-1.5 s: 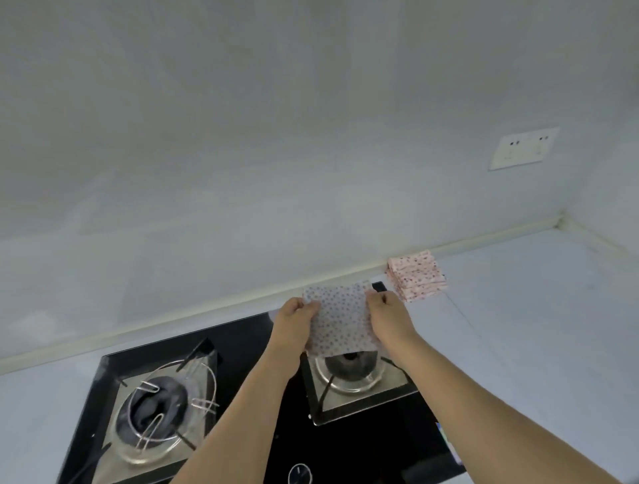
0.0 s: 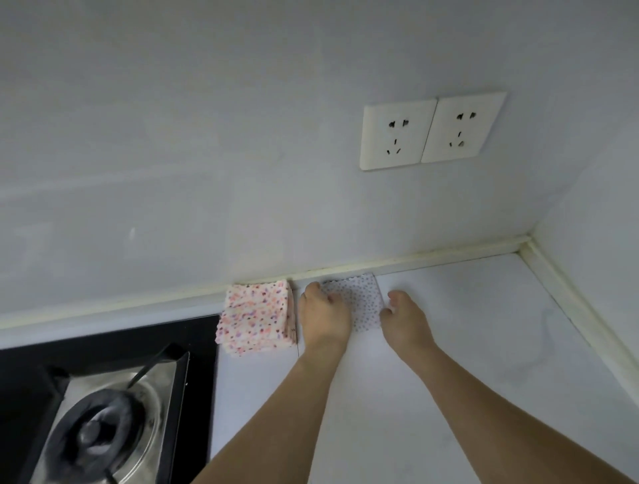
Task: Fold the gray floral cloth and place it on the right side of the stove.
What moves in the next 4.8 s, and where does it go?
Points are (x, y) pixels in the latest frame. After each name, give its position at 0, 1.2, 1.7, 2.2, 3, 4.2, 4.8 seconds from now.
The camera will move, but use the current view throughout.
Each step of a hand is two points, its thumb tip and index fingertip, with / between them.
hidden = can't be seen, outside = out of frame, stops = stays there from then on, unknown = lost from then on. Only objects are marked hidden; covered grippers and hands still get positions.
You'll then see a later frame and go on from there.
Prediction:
gray floral cloth: (353, 303) outside hidden hidden hidden hidden hidden
left hand: (329, 296)/(320, 284) outside outside outside outside outside outside
right hand: (386, 308)/(390, 292) outside outside outside outside outside outside

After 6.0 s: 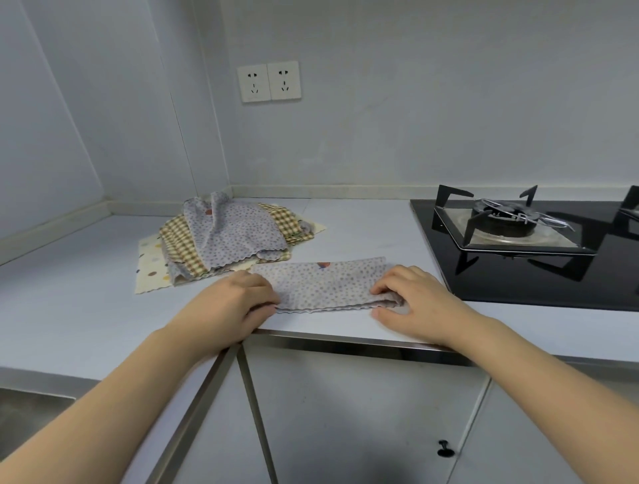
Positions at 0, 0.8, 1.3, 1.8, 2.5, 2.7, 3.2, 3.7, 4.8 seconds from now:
gray floral cloth: (321, 285) (323, 277) (343, 301) (370, 304) (336, 291) (327, 290) (321, 293) (320, 288) (350, 278)
left hand: (274, 306)/(278, 304) (276, 268)/(260, 262) (269, 252)/(263, 259) (354, 314)/(342, 310) (305, 263)/(287, 281) (296, 267)/(279, 282) (285, 276)/(282, 279) (253, 305)/(290, 295) (328, 255)/(318, 261)
right hand: (370, 308)/(368, 288) (391, 274)/(392, 277) (403, 233)/(400, 240) (412, 228)/(414, 239) (371, 220)/(379, 229) (353, 230)/(363, 225) (316, 274)/(340, 249) (289, 356)/(313, 282) (378, 259)/(386, 272)

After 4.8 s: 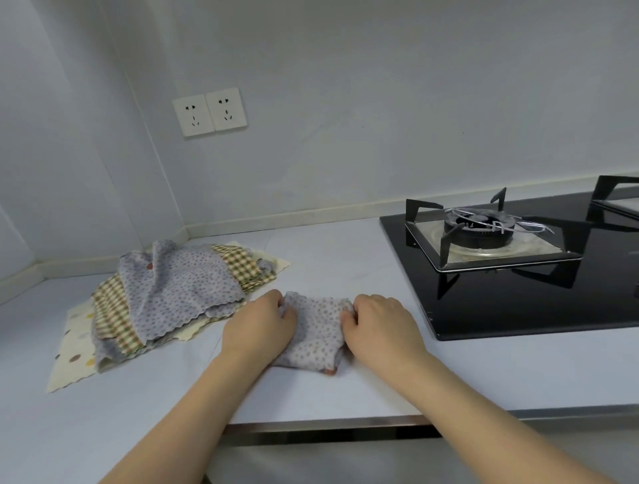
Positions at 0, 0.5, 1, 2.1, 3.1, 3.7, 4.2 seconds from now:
gray floral cloth: (315, 332) (316, 334) (332, 305) (332, 124) outside outside outside
left hand: (289, 302)/(278, 312) (295, 303)/(286, 307) (284, 245)/(289, 252) (314, 157)/(325, 177) (622, 51)/(609, 70) outside outside
right hand: (345, 302)/(357, 315) (346, 308)/(350, 306) (370, 242)/(344, 268) (369, 124)/(363, 140) outside outside outside

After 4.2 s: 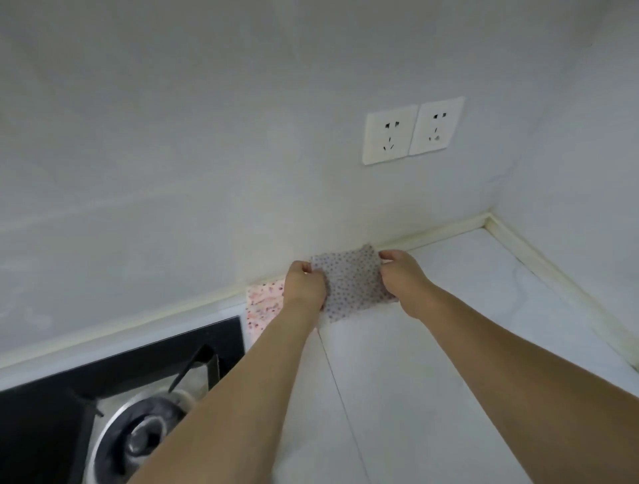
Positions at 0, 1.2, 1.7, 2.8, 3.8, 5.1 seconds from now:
gray floral cloth: (350, 282) (362, 277) (302, 330) hidden hidden hidden
left hand: (316, 273)/(318, 273) (330, 290)/(325, 272) (113, 365)/(111, 330) outside outside unknown
right hand: (382, 266)/(371, 257) (380, 282)/(379, 262) (188, 365)/(199, 311) outside outside unknown

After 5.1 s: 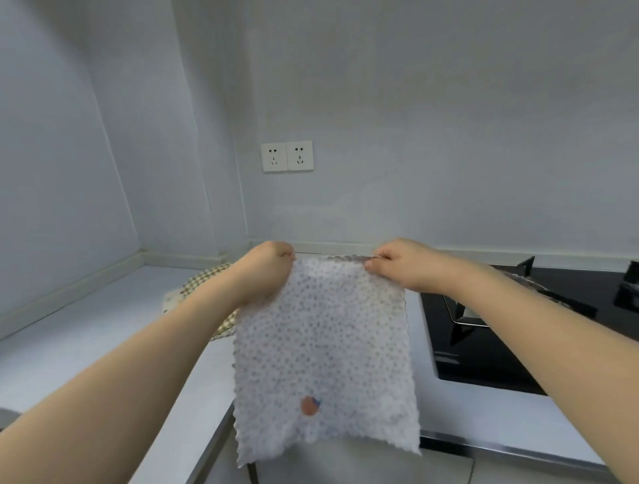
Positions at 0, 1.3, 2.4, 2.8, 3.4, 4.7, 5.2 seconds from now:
gray floral cloth: (326, 354) (336, 334) (339, 318) (331, 348) (313, 344) (325, 334) (341, 337)
left hand: (284, 259)/(286, 272) (291, 347)/(292, 353) (281, 299)/(281, 314) (275, 338)/(279, 347) (259, 341)/(267, 341) (306, 309)/(304, 314) (316, 315)/(311, 322)
right hand: (365, 263)/(387, 275) (379, 357)/(373, 335) (384, 278)/(390, 283) (354, 310)/(364, 313) (309, 340)/(340, 317) (350, 316)/(361, 338) (364, 329)/(365, 332)

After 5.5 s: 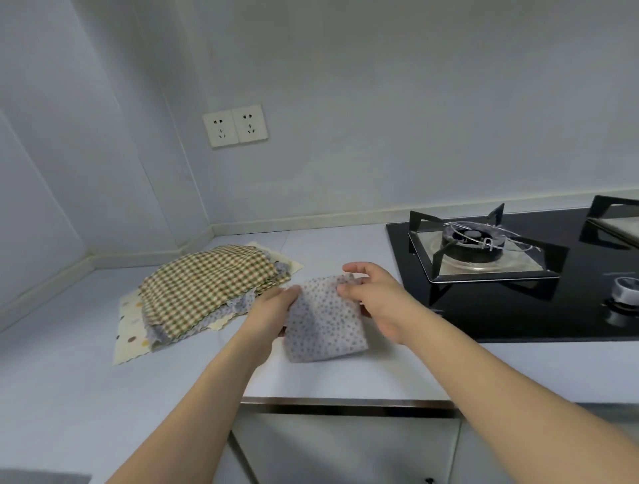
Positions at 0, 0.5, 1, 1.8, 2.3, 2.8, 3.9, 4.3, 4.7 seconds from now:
gray floral cloth: (323, 319) (349, 282) (344, 216) (578, 88) outside outside outside outside outside
left hand: (296, 286)/(302, 297) (314, 256)/(325, 265) (314, 193)/(319, 209) (538, 63)/(538, 81) outside outside outside outside outside
right hand: (336, 289)/(339, 270) (369, 238)/(369, 242) (370, 192)/(372, 199) (627, 42)/(608, 72) outside outside outside outside outside

